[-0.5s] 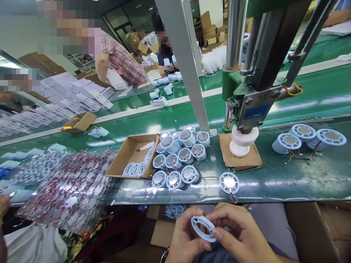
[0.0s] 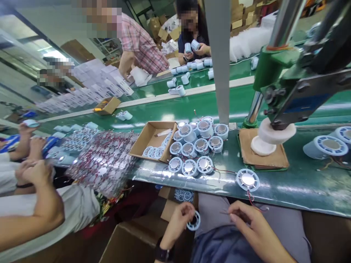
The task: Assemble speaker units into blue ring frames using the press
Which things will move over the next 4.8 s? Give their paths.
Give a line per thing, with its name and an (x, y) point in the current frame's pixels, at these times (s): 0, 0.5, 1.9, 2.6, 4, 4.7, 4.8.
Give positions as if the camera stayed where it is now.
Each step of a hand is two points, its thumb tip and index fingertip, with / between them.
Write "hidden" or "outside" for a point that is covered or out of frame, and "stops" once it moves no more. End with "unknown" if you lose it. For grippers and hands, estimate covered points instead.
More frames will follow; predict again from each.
light blue spoked ring frame: hidden hidden (223, 196) (225, 214) (225, 220) (226, 210) (224, 210)
left hand: (197, 207)/(194, 211) (142, 171)/(142, 171) (222, 200)/(213, 185) (236, 236)/(217, 196) (223, 194)/(217, 219) (233, 229)/(220, 192) (232, 225)/(221, 192)
right hand: (228, 212)/(226, 218) (257, 193)/(252, 177) (228, 201)/(224, 188) (237, 222)/(228, 201) (228, 224)/(220, 207) (231, 210)/(224, 197) (240, 211)/(229, 197)

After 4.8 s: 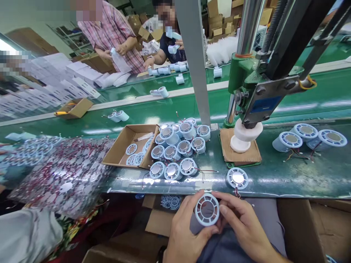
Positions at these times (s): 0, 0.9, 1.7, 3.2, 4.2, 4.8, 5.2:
blue speaker unit with wires: (237, 178) (236, 181) (236, 180) (243, 140) (265, 138) (289, 146) (289, 146)
light blue spoked ring frame: (207, 210) (234, 179) (234, 178) (245, 133) (266, 136) (292, 143) (292, 143)
blue speaker unit with wires: (188, 167) (188, 167) (188, 167) (190, 168) (213, 163) stops
light blue spoked ring frame: hidden hidden hidden hidden hidden (201, 197) (212, 194)
press lever with red knob: (325, 40) (325, 40) (325, 40) hidden (336, 20) stops
left hand: (214, 224)/(204, 192) (236, 188)/(235, 168) (237, 187)/(234, 168) (200, 181)/(204, 170) (136, 138)/(132, 136) (198, 189)/(207, 177) (203, 202)/(192, 173)
right hand: (221, 208)/(211, 196) (239, 189)/(243, 163) (245, 189)/(239, 166) unknown

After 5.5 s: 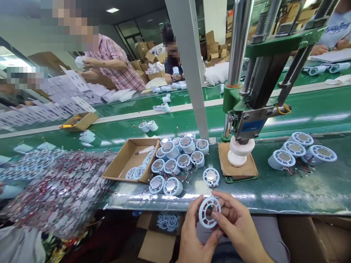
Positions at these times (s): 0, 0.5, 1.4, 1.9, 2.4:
blue speaker unit with wires: (211, 177) (211, 177) (218, 197) stops
light blue spoked ring frame: (210, 212) (202, 212) (216, 197) (220, 195) (220, 195)
left hand: (213, 228)/(199, 199) (208, 224)/(194, 199) (220, 208)/(208, 188) (221, 203)/(217, 185) (220, 204)/(215, 185)
right hand: (213, 212)/(208, 195) (223, 189)/(218, 176) (223, 204)/(221, 180) (225, 204)/(228, 175) (226, 205)/(217, 181)

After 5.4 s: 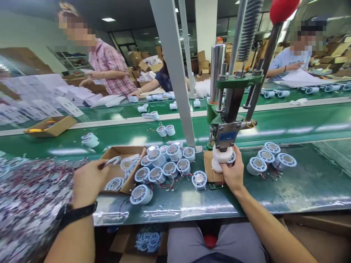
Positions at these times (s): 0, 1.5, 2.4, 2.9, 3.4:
blue speaker unit with wires: (199, 180) (199, 180) (202, 192) (204, 200) (205, 200)
light blue spoked ring frame: hidden (193, 212) (182, 214) (204, 198) (205, 198)
right hand: (222, 157)/(231, 142) (200, 208)/(194, 193) (204, 200)/(194, 192) (210, 210)/(208, 185) (209, 205)/(216, 180)

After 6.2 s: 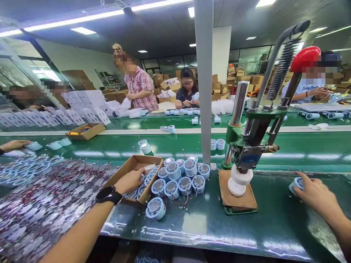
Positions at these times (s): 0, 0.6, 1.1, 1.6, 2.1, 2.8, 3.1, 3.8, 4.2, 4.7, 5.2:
blue speaker unit with wires: (297, 186) (310, 187) stops
light blue spoked ring frame: (300, 183) (313, 185) stops
light blue spoked ring frame: hidden hidden (198, 219) (184, 223) (170, 240) (215, 238) (216, 241) (221, 249) (221, 251) (211, 245) (217, 232)
blue speaker unit with wires: (220, 144) (239, 170) (272, 215) (199, 203) (199, 209) (221, 226) (222, 224) (222, 224) (222, 224) (222, 224) (218, 233)
blue speaker unit with wires: (213, 145) (238, 171) (285, 220) (242, 203) (214, 192) stops

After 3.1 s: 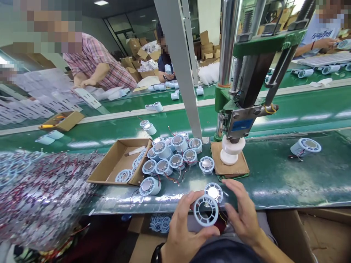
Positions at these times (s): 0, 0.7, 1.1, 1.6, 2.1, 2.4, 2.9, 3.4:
light blue spoked ring frame: (206, 211) (211, 216) (212, 216) (203, 211) (210, 198) (211, 194) (212, 195) (215, 178)
blue speaker unit with wires: (213, 194) (213, 194) (213, 194) (213, 194) (211, 198) (211, 196) (212, 197) (214, 180)
left hand: (216, 230)/(190, 191) (217, 243)/(188, 201) (222, 247)/(205, 195) (212, 227)/(201, 196) (213, 206)/(207, 186) (210, 203)/(207, 183) (211, 204)/(208, 184) (218, 185)/(212, 167)
right hand: (225, 201)/(222, 185) (217, 209)/(208, 204) (217, 210)/(209, 202) (224, 196)/(217, 183) (215, 207)/(209, 185) (216, 205)/(214, 177) (219, 205)/(219, 172) (320, 62)/(320, 8)

